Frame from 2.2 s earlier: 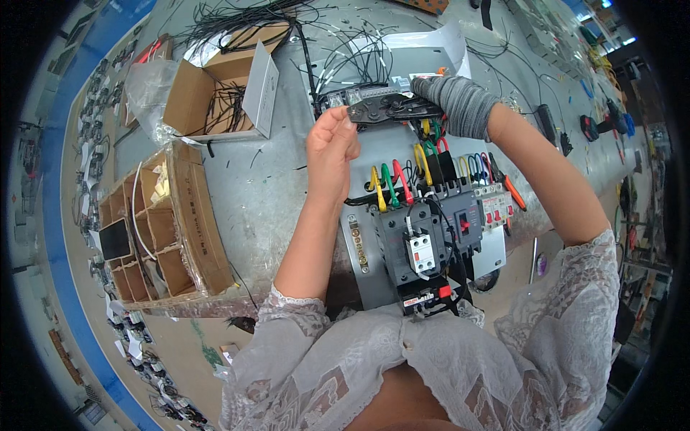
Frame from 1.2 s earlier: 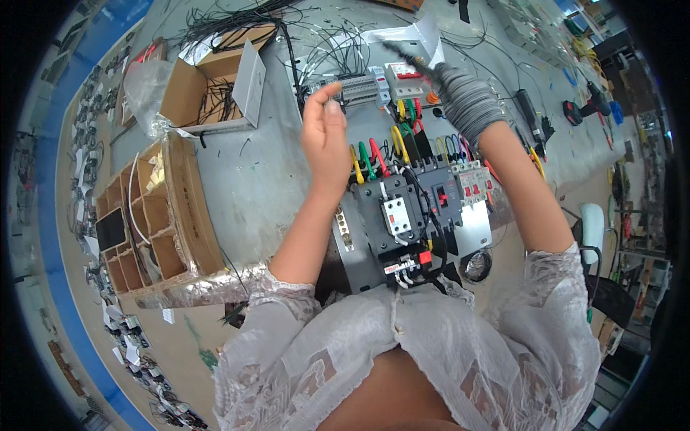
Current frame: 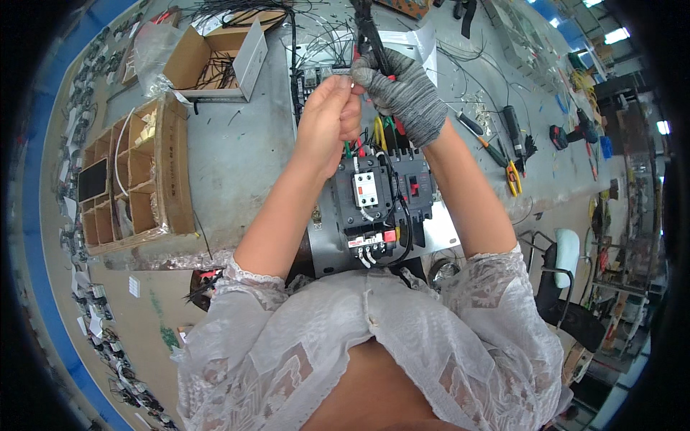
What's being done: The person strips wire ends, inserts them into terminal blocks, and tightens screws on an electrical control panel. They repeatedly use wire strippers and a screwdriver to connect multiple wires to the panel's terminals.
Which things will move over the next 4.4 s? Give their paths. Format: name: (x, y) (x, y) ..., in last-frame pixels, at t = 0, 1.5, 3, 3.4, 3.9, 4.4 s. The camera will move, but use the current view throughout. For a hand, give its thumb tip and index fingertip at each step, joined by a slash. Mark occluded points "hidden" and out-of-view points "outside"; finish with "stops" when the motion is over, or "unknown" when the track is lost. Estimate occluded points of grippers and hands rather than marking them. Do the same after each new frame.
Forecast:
black crimping pliers with red handles: (370, 32) (351, 38) (355, 37) (478, 265) (484, 254) (360, 86)
thin black wire: hidden (338, 88) (326, 88) (327, 92) (327, 98) (328, 103)
left hand: (347, 81)/(359, 89) (332, 86)/(330, 87) (321, 86)/(325, 89) (312, 89)/(314, 85) (311, 89)/(315, 88) (319, 87)/(324, 90)
right hand: (355, 72)/(353, 70) (347, 67)/(351, 63) (353, 69)/(359, 54) (493, 287)/(487, 271) (467, 300)/(460, 279) (405, 110)/(398, 72)

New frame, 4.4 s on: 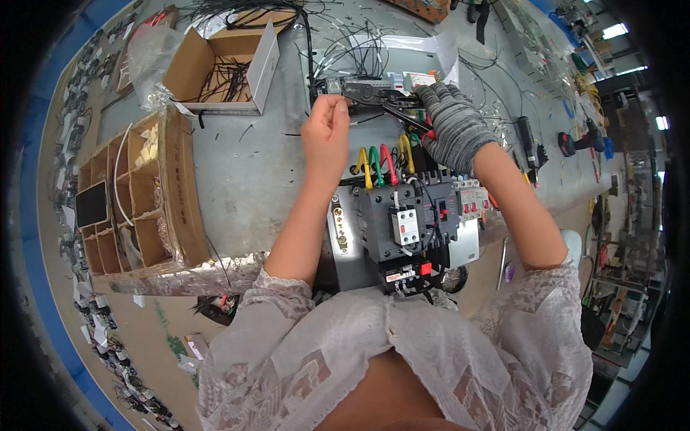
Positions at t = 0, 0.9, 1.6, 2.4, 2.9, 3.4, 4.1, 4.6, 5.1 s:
black crimping pliers with red handles: (386, 101) (374, 109) (373, 99) (371, 102) (380, 104) (445, 52) (315, 91) (356, 75) (482, 32)
thin black wire: (354, 121) (355, 124) (357, 124) (356, 123) (360, 122) (368, 119) (367, 116) (365, 114) (372, 115)
left hand: (344, 103)/(349, 106) (341, 108)/(345, 106) (334, 107)/(337, 102) (334, 103)/(338, 103) (341, 107)/(345, 104) (324, 111)/(341, 101) (300, 115)/(373, 105) (359, 111)/(369, 126) (365, 128)/(368, 121)
right hand: (433, 130)/(427, 88) (428, 132)/(410, 103) (423, 101)/(397, 70) (414, 117)/(396, 88) (423, 121)/(405, 92) (434, 81)/(433, 69) (359, 146)/(357, 118) (372, 124)/(375, 96) (449, 72)/(445, 70)

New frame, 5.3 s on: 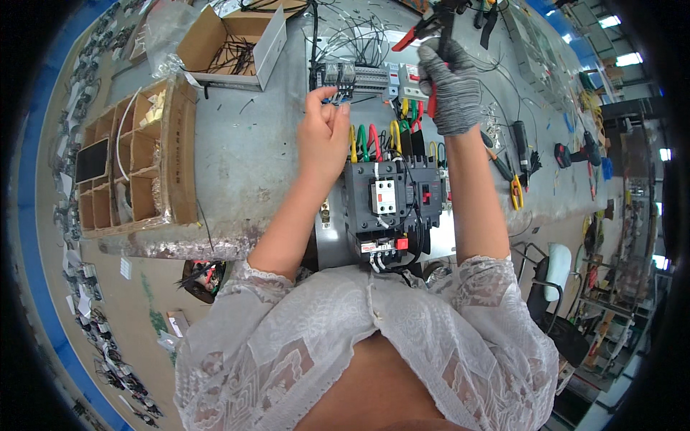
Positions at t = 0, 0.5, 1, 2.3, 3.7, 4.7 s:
black crimping pliers with red handles: (444, 22) (343, 37) (328, 48) (416, 5) (375, 92) (367, 87)
left hand: (346, 108)/(338, 92) (333, 118)/(311, 96) (337, 88)/(333, 91) (332, 87)/(333, 87) stops
right hand: (419, 48)/(419, 49) (351, 65)/(353, 55) (340, 73)/(347, 62) (401, 29)/(406, 18) (422, 118)/(417, 78) (420, 94)/(404, 77)

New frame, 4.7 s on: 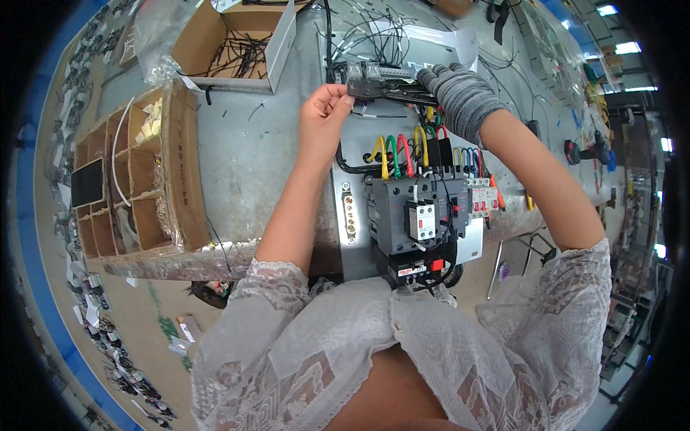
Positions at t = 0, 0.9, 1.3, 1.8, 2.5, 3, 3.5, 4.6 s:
black crimping pliers with red handles: (390, 91) (382, 83) (378, 78) (380, 83) (383, 84) (385, 84) (413, 39) (346, 43)
left hand: (353, 94)/(353, 91) (344, 94)/(345, 90) (339, 94)/(343, 89) (341, 94)/(344, 90) (345, 93)/(346, 89) (344, 92)/(345, 90) (341, 106)/(329, 85) (317, 102)/(362, 121)
right hand: (447, 100)/(430, 81) (441, 83)/(409, 55) (429, 67)/(395, 49) (438, 94)/(413, 67) (442, 87)/(414, 66) (438, 91)/(415, 66) (437, 62)/(435, 47) (359, 112)/(365, 94)

